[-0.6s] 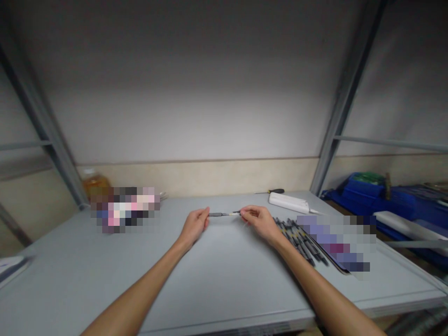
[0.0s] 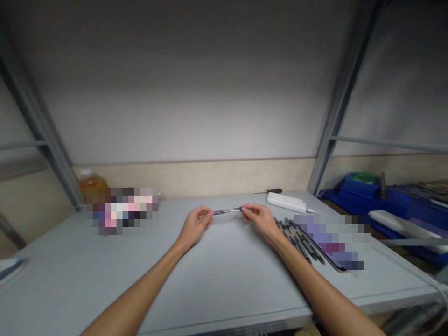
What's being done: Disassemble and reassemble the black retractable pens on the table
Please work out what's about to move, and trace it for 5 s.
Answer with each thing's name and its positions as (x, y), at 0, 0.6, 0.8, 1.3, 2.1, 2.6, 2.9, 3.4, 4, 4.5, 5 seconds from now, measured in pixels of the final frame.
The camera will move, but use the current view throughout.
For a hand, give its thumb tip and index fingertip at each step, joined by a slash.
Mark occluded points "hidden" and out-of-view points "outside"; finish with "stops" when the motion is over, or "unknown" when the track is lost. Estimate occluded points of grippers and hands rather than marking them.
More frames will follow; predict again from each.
left hand: (214, 213)/(212, 218) (203, 205)/(200, 220) (201, 204)/(198, 219) (201, 205)/(198, 220) (201, 204)/(198, 220) (200, 205)/(198, 220) (203, 205)/(200, 221) (207, 208)/(205, 222) (213, 213)/(210, 219) (212, 211)/(209, 214) (211, 212)/(207, 218)
right hand: (242, 209)/(240, 212) (247, 203)/(245, 206) (250, 201)/(249, 204) (248, 202)/(245, 205) (248, 202)/(246, 204) (248, 202)/(246, 205) (245, 205)/(243, 207) (240, 211)/(238, 210) (239, 211)/(238, 217) (238, 212)/(236, 212) (237, 215)/(235, 213)

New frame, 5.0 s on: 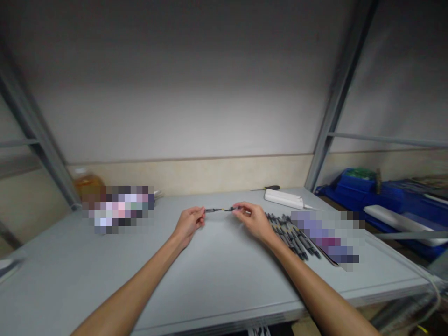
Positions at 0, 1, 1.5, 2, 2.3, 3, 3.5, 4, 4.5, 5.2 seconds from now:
black retractable pen: (221, 210) (222, 211) (222, 216) (222, 213) (224, 213) (225, 211) (246, 208) (247, 209) (247, 207) (249, 211)
left hand: (207, 209)/(204, 215) (210, 211)/(207, 214) (210, 212)/(207, 215) (209, 210)/(207, 212) (211, 212)/(210, 216) (213, 214)/(213, 216) (220, 219)/(219, 217) (218, 220)/(216, 223) stops
right hand: (234, 211)/(232, 210) (235, 209)/(233, 214) (234, 214)/(234, 220) (233, 209)/(232, 215) (234, 213)/(231, 214) (237, 206)/(239, 213) (249, 180)/(247, 191) (245, 181)/(249, 190) (246, 181)/(248, 189) (249, 213)/(244, 209)

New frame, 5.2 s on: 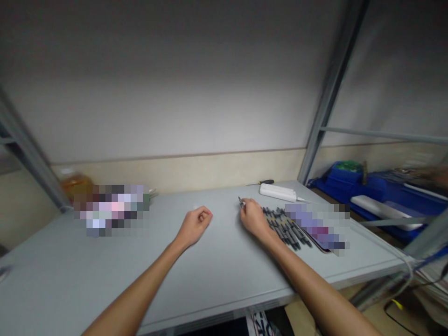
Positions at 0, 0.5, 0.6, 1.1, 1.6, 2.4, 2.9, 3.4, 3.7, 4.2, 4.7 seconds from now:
bunch of black pens: (283, 227) (283, 227) (283, 227) (277, 222) (263, 222) (221, 210) (216, 214) (215, 218) (217, 214) (222, 212) (218, 210)
left hand: (213, 215)/(213, 219) (211, 216)/(211, 220) (211, 216)/(211, 220) (211, 216)/(211, 220) (211, 218)/(211, 222) (213, 210)/(213, 213) (210, 208)/(211, 201) (229, 214)/(224, 201) (227, 207)/(223, 198) (230, 203)/(225, 195) (231, 200)/(224, 198)
right hand: (244, 208)/(240, 203) (257, 218)/(268, 204) (258, 218)/(269, 205) (259, 220)/(273, 207) (258, 223)/(258, 208) (218, 202)/(218, 192) (210, 208)/(216, 190) unknown

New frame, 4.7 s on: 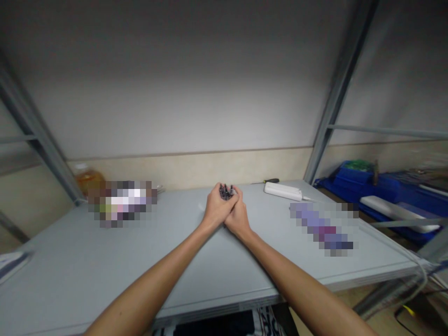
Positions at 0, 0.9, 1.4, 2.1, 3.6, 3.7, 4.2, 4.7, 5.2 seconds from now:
bunch of black pens: (226, 200) (223, 202) (217, 203) (210, 208) (179, 225) stops
black retractable pen: hidden hidden hidden hidden hidden hidden (213, 218) (226, 216) (231, 211)
left hand: (236, 196)/(229, 194) (233, 203)/(228, 198) (228, 200)/(223, 196) (222, 204)/(219, 202) (195, 219)/(187, 207) (193, 219)/(188, 206) (186, 222)/(188, 205) (185, 222)/(187, 203) (194, 214)/(191, 198)
right hand: (221, 209)/(230, 186) (210, 224)/(211, 202) unknown

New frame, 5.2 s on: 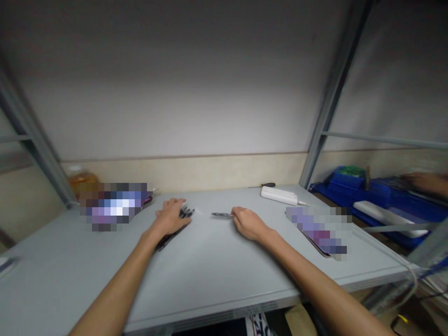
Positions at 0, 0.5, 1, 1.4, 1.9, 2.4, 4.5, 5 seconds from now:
black retractable pen: (227, 216) (231, 224) (230, 216) (230, 218) (227, 215) (227, 209) (226, 201) (226, 203)
left hand: (190, 218)/(188, 202) (222, 223)/(225, 224) (228, 222)/(227, 219) (225, 219)/(226, 224) (217, 212)/(217, 219) (212, 206)/(211, 215) unknown
right hand: (234, 215)/(232, 218) (228, 226)/(233, 231) (234, 217)/(236, 218) (233, 219)/(236, 220) (231, 219)/(231, 215) (237, 211)/(237, 207) (253, 196)/(252, 199) (250, 198)/(250, 200)

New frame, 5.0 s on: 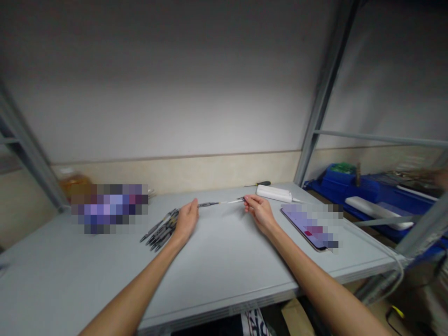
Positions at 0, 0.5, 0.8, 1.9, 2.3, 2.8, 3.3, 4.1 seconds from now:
right hand: (244, 196)/(244, 199) (239, 201)/(238, 202) (236, 203)/(237, 211) (236, 201)/(237, 217) (234, 205)/(234, 211) (233, 210)/(232, 206) (237, 204)/(241, 214) (234, 206)/(235, 216)

